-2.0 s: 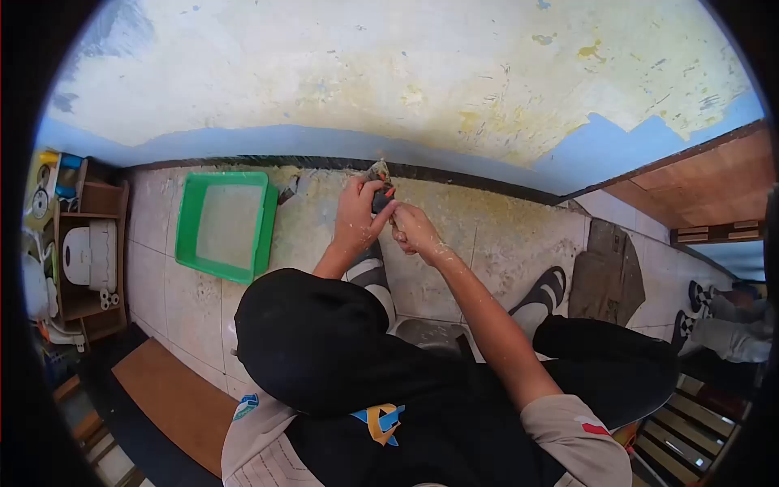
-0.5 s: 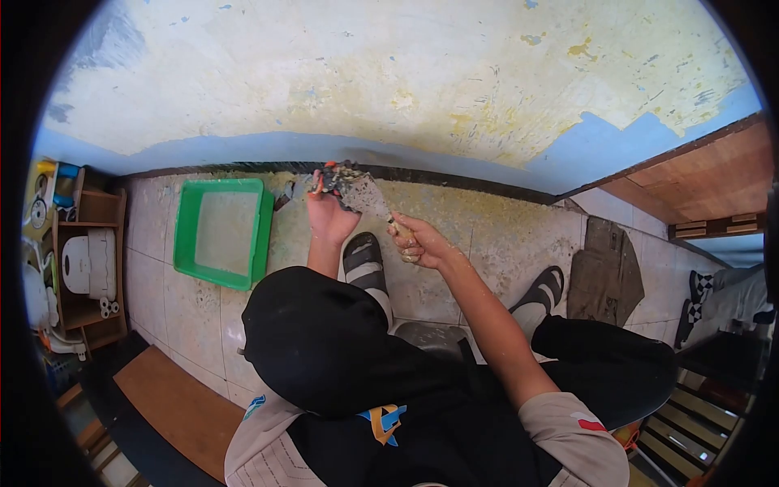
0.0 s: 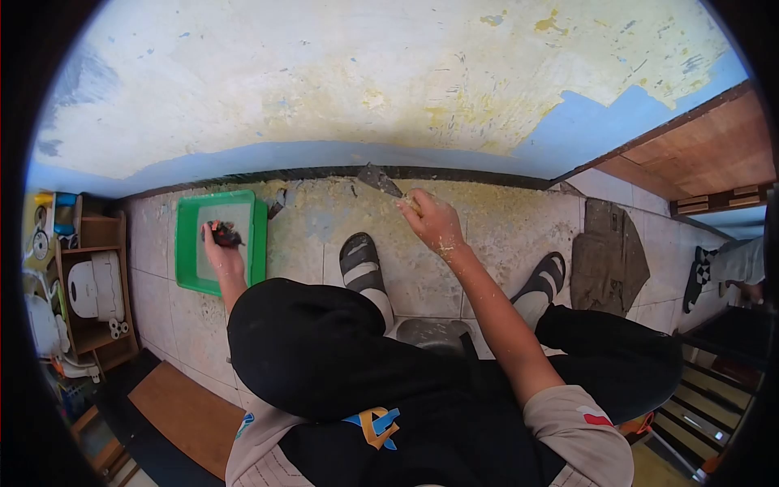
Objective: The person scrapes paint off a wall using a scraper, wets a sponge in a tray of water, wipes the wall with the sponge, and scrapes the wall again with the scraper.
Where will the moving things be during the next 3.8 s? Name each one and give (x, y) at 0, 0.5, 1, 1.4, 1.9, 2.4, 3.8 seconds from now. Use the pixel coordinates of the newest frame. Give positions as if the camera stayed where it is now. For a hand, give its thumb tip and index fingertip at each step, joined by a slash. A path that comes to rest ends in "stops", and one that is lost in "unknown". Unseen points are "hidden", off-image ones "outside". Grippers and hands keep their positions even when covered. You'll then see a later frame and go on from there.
metal paint scraper with wooden handle: (392, 189) (378, 186) (386, 186) (446, 186) (466, 182) (468, 190) (501, 199)
dark sponge rag with orange patches: (224, 234) hidden hidden hidden hidden hidden (235, 267)
left hand: (205, 223)/(215, 215) (267, 203)/(268, 191) (383, 177)/(385, 184) (451, 184)/(445, 187) (472, 179)/(465, 178) (475, 185)/(468, 187) (508, 196)/(496, 201)
right hand: (402, 207)/(414, 201) (393, 201)/(396, 200) (407, 189)/(383, 215) (461, 202)/(452, 209) (488, 203)/(479, 208) (510, 193)/(481, 199) (534, 207)/(495, 203)

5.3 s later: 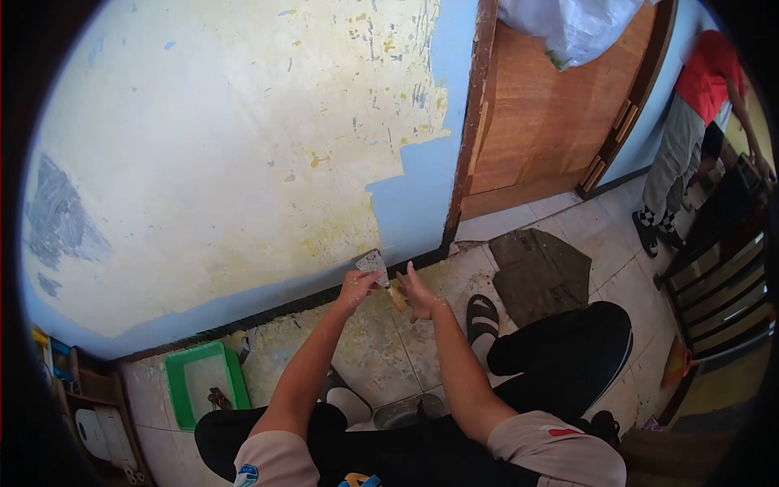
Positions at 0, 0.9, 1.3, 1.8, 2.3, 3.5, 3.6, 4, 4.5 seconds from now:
metal paint scraper with wooden handle: (380, 278) (364, 264) (371, 260) (373, 266) (378, 239) (409, 275) (408, 273) (398, 267) (396, 267)
left hand: (379, 271)/(380, 279) (366, 264)/(363, 266) (374, 258)/(372, 261) (376, 265)/(372, 271) (379, 235)/(383, 236) (409, 270)/(408, 277) (409, 266)/(410, 273) (390, 256)/(391, 268) (390, 255)/(392, 259)
right hand: (410, 262)/(399, 273) (419, 268)/(423, 236) (435, 295)/(430, 262) (418, 299)/(414, 260) (437, 237)/(438, 219) (416, 280)/(406, 290) (415, 279)/(408, 290) (401, 274)/(400, 289) (397, 275)/(396, 282)

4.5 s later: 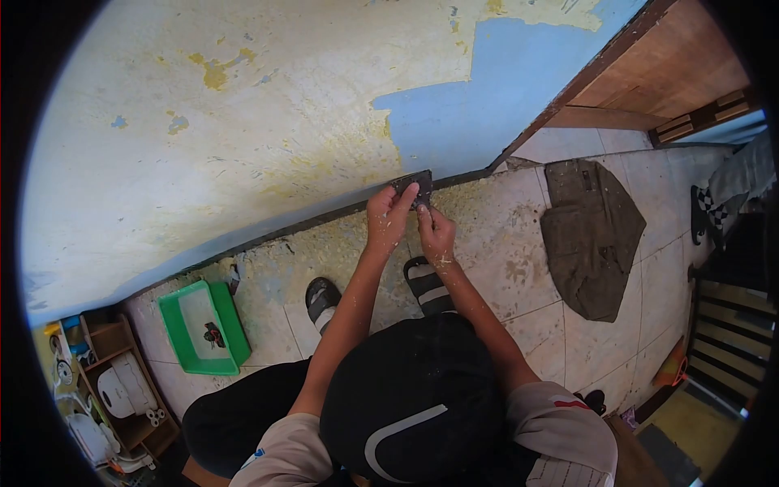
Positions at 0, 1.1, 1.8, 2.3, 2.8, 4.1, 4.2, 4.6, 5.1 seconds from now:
left hand: (415, 185)/(417, 189) (407, 185)/(409, 197) (405, 188)/(409, 196) (402, 186)/(406, 191) (400, 187)/(405, 193) (399, 183)/(405, 191) stops
right hand: (422, 209)/(419, 215) (426, 210)/(416, 233) (420, 209)/(421, 237) (414, 208)/(414, 233) stops

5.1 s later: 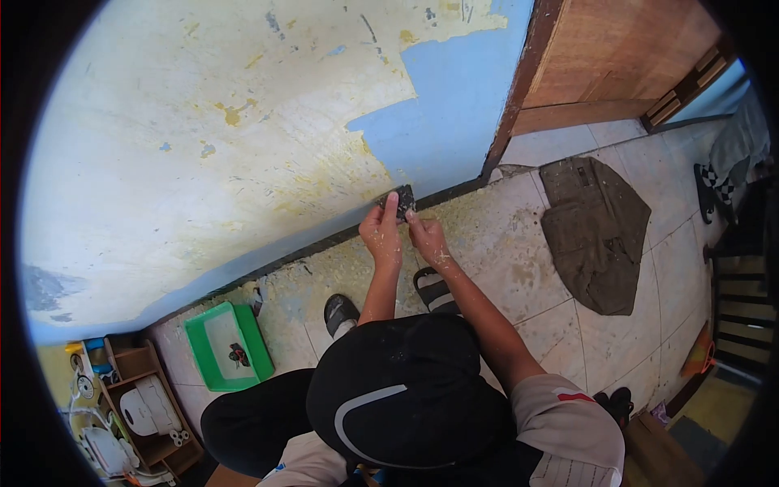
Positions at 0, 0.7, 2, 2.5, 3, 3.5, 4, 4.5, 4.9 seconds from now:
left hand: (391, 195)/(399, 207) (393, 195)/(399, 206) (386, 193)/(393, 208) (389, 197)/(394, 212) (391, 199)/(392, 215) (387, 195)/(390, 213) (389, 197)/(391, 212) (385, 196)/(387, 213) (384, 199)/(385, 218)

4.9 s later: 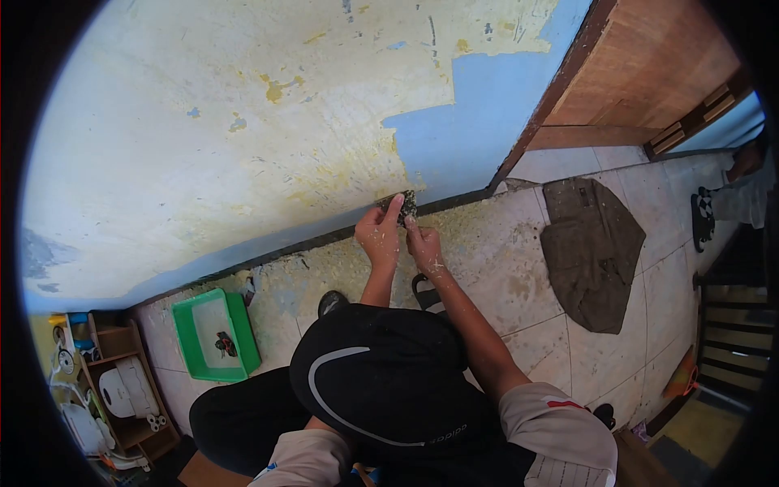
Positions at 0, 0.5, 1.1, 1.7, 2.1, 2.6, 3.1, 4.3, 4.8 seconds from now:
metal paint scraper with wooden handle: (405, 211) (401, 203) (408, 212) (411, 210) (407, 195) (414, 206) (414, 208) (413, 209) (410, 203)
left hand: (395, 200)/(393, 219) (391, 191)/(393, 209) (400, 199)/(398, 220) (402, 198)/(402, 220) (400, 186)/(401, 205) (410, 197)/(409, 218) (410, 197)/(412, 217) (408, 199)/(409, 214) (405, 193)/(404, 216)
right hand: (407, 219)/(414, 248) (404, 210)/(407, 237) (409, 218)/(414, 245) (413, 221)/(416, 248) (410, 200)/(406, 218) (417, 212)/(421, 236) (417, 215)/(424, 238) (414, 217)/(423, 244) (410, 211)/(415, 237)

